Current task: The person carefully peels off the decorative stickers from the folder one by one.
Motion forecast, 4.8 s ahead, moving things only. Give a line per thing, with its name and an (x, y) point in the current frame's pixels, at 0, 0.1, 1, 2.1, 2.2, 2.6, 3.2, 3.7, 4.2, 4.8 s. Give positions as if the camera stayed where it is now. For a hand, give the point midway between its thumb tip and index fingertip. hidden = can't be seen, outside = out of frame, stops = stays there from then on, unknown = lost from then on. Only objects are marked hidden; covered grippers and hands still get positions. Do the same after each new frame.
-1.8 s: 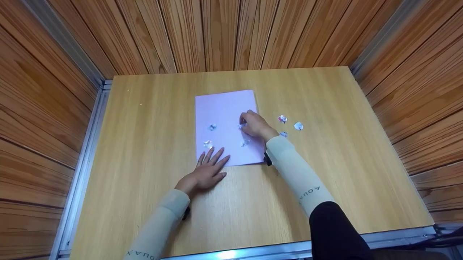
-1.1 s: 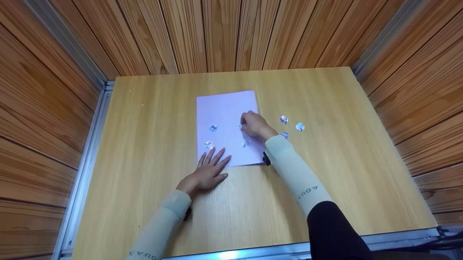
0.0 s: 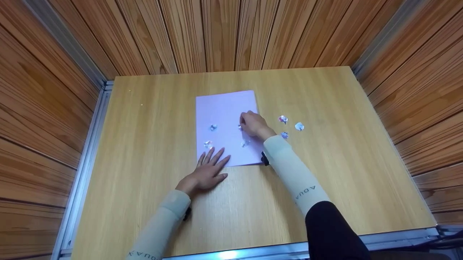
purple flower sticker: (240, 127) (240, 127) (241, 127) (242, 128) (242, 128) (243, 130) (258, 132) (274, 155) (282, 172) (282, 173)
right hand: (245, 125) (245, 125) (246, 124) (247, 124) (247, 123) (248, 125) (262, 131) (279, 155) (285, 171) (284, 172)

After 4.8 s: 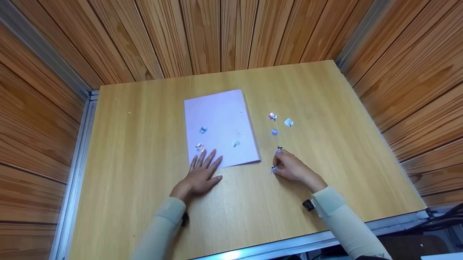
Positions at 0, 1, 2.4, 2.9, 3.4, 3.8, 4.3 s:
right hand: (277, 168) (261, 151) (237, 141) (238, 142) stops

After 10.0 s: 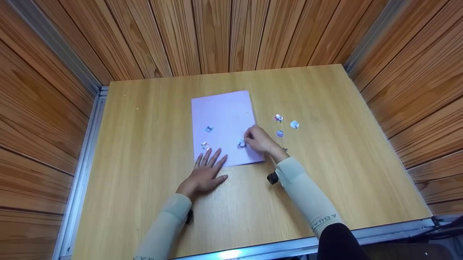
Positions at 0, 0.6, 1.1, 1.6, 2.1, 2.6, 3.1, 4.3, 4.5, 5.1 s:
pale blue flower sticker: (242, 144) (247, 141) (257, 152) (256, 172) (254, 179) stops
right hand: (249, 140) (255, 140) (264, 151) (262, 170) (259, 178) (258, 177) (252, 162) (220, 130) (216, 129) (212, 130)

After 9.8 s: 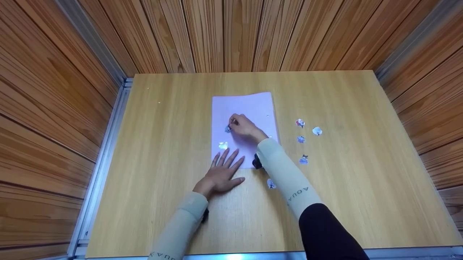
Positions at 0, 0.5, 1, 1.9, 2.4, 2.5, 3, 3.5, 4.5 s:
blue-green flower sticker: (228, 129) (231, 130) (239, 132) (249, 165) (248, 180) stops
right hand: (233, 125) (236, 126) (244, 132) (254, 164) (252, 179) (252, 179) (251, 180) (251, 178) (239, 150)

